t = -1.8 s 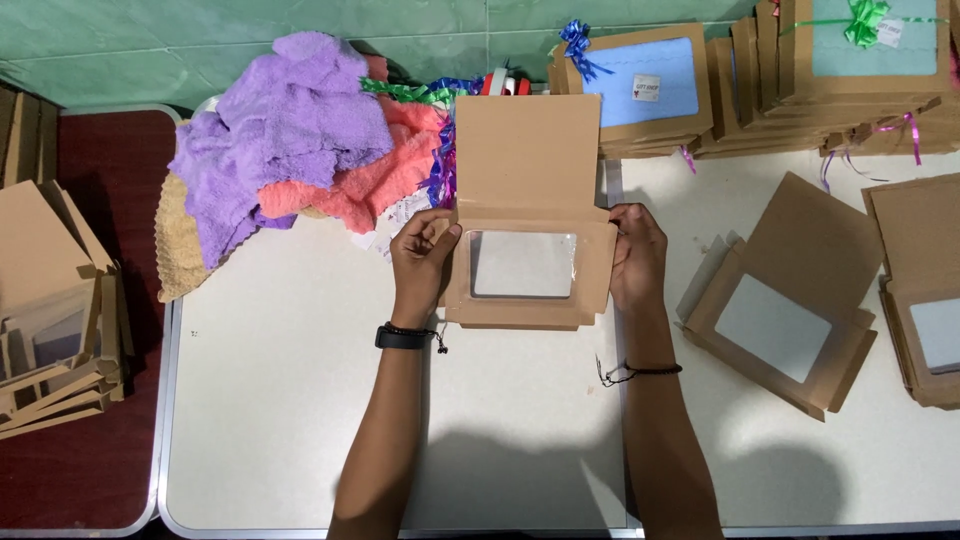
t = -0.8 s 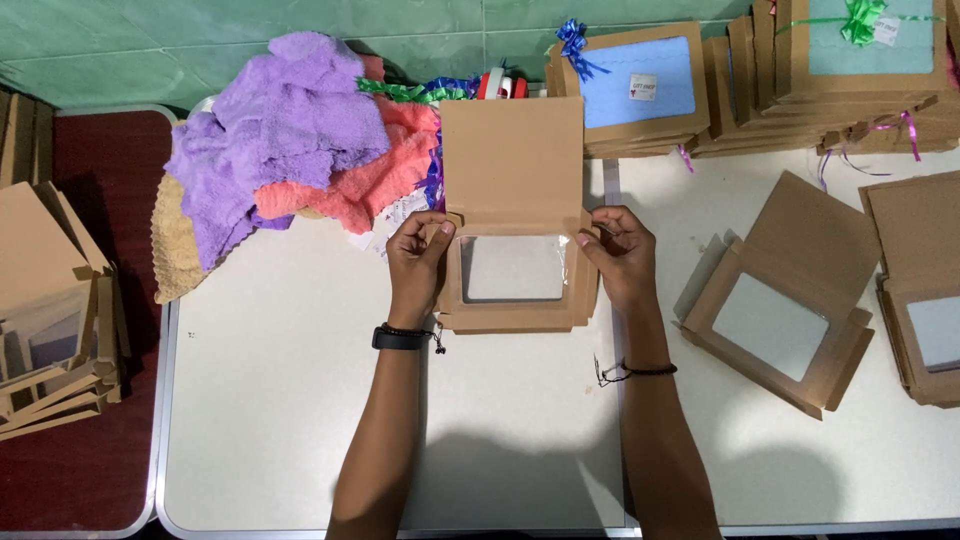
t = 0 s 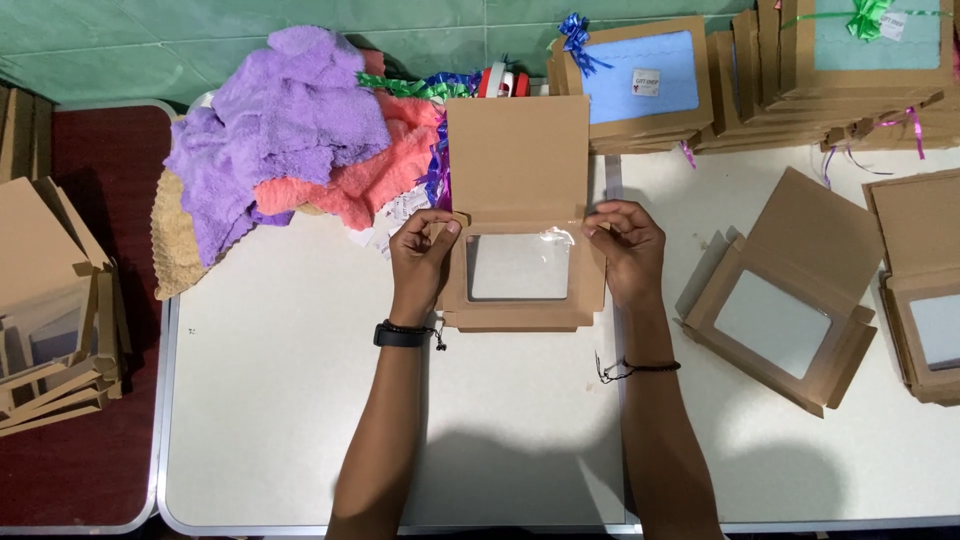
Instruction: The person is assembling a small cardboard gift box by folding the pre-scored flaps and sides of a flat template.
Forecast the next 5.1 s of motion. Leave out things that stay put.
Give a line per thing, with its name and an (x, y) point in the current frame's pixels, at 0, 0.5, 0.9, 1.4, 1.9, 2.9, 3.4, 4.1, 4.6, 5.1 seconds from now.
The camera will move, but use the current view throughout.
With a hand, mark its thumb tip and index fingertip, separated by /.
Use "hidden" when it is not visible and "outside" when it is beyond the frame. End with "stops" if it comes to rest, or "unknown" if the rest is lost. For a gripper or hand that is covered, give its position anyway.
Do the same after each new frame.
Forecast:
brown cardboard gift box with clear window: (519, 224) (523, 233) (523, 235) (523, 232) (523, 273) (523, 289) (521, 290) (519, 291) (517, 276) (515, 276)
left hand: (455, 223)/(450, 216) (460, 230)/(456, 227) (461, 230)/(458, 228) (456, 227)/(456, 213) (453, 227)/(457, 210) (483, 241)/(477, 233) (486, 247)/(480, 235) (490, 252)/(481, 239) (483, 244)/(478, 230) (482, 242)/(476, 231)
right hand: (585, 229)/(598, 209) (586, 222)/(591, 212) (582, 224)/(590, 217) (582, 229)/(593, 215) (586, 226)/(585, 216) (564, 240)/(569, 234) (558, 246)/(563, 237) (554, 239)/(559, 237) (554, 225)/(558, 223) (562, 221)/(565, 219)

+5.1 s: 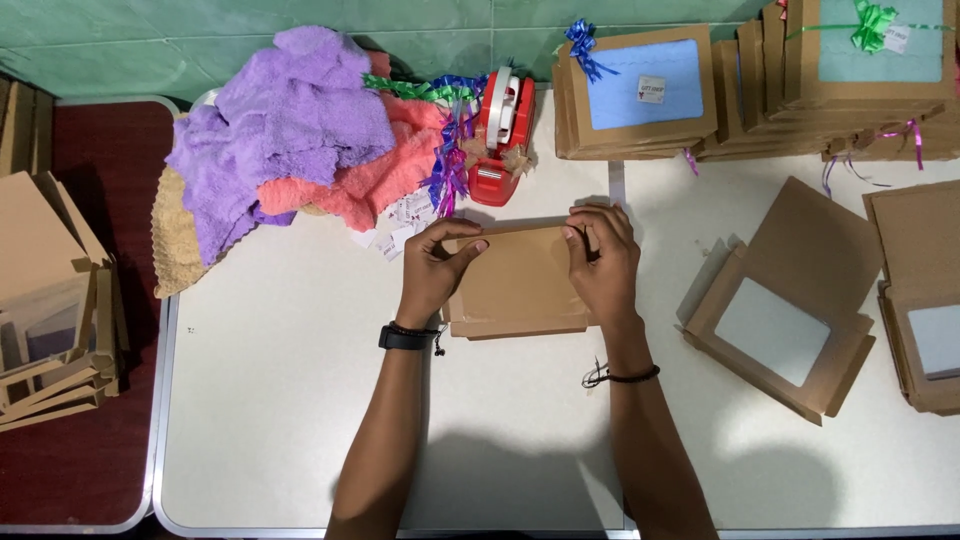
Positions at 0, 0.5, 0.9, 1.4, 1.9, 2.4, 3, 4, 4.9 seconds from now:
brown cardboard gift box with clear window: (518, 279) (518, 281) (518, 284) (520, 286) (524, 288) (527, 290) (531, 290) (538, 294) (543, 296)
left hand: (486, 245)/(480, 233) (487, 247)/(481, 235) (490, 250)/(484, 238) (492, 252)/(487, 240) (494, 253)/(490, 241) (496, 256)/(493, 245) (499, 258)/(496, 245) (501, 257)/(501, 241) (501, 258)/(504, 243)
right hand: (565, 225)/(569, 223) (563, 228)/(563, 231) (558, 235)/(555, 236) (550, 242)/(547, 240) (544, 245)/(539, 245) (539, 246)/(534, 247) (538, 247)/(531, 244) (538, 251)/(538, 238) (534, 253)/(526, 232)

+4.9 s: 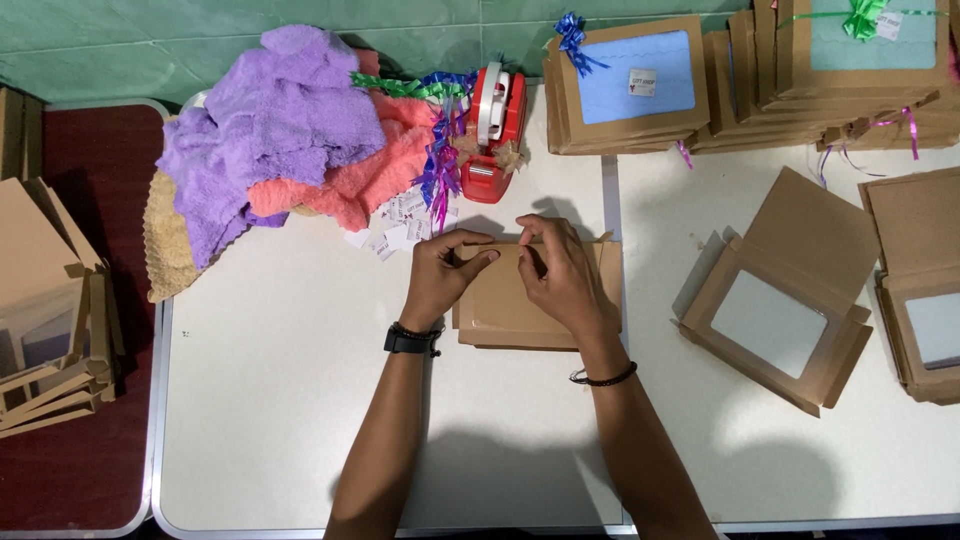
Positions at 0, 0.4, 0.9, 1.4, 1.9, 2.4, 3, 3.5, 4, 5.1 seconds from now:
right hand: (528, 250)/(519, 229) (523, 251)/(514, 233) (517, 253)/(508, 230) (515, 255)/(503, 218) (515, 255)/(502, 220) (512, 257)/(499, 229) (512, 255)/(502, 232) (509, 255)/(500, 236) (507, 256)/(499, 237) (504, 258)/(493, 236)

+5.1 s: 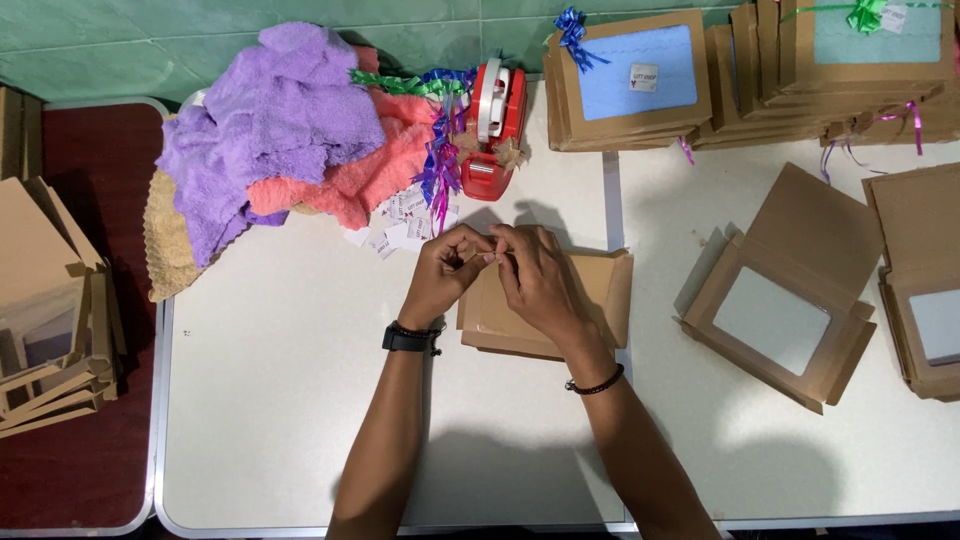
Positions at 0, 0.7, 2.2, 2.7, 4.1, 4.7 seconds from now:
brown cardboard gift box with clear window: (543, 300) (543, 302) (507, 284) (493, 282) (481, 300) (486, 296)
left hand: (492, 256)/(494, 249) (490, 251)/(491, 243) (481, 244)/(481, 239) (493, 246)/(496, 221) (512, 266)/(519, 220) (507, 255)/(502, 204)
right hand: (504, 255)/(492, 233) (514, 250)/(507, 227) (551, 235)/(547, 233) (548, 242)/(541, 239) (535, 258)/(530, 252) (542, 253)/(537, 249)

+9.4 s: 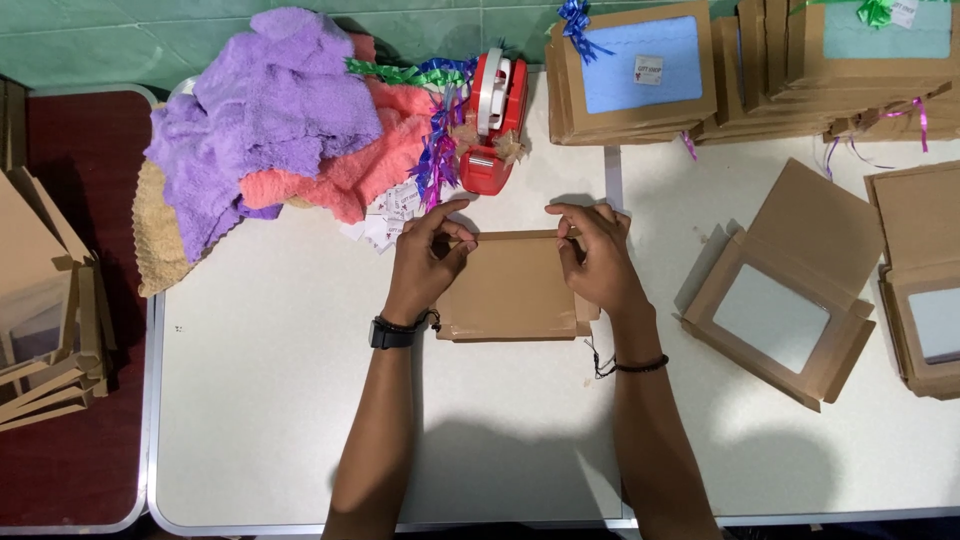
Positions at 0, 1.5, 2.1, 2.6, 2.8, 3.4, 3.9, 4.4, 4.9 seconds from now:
right hand: (565, 244)/(548, 212) (561, 244)/(548, 203) (554, 246)/(541, 213) (548, 245)/(537, 212) (548, 245)/(536, 214) (552, 244)/(528, 222) (552, 241)/(528, 221) (551, 245)/(524, 230) (548, 242)/(523, 217)

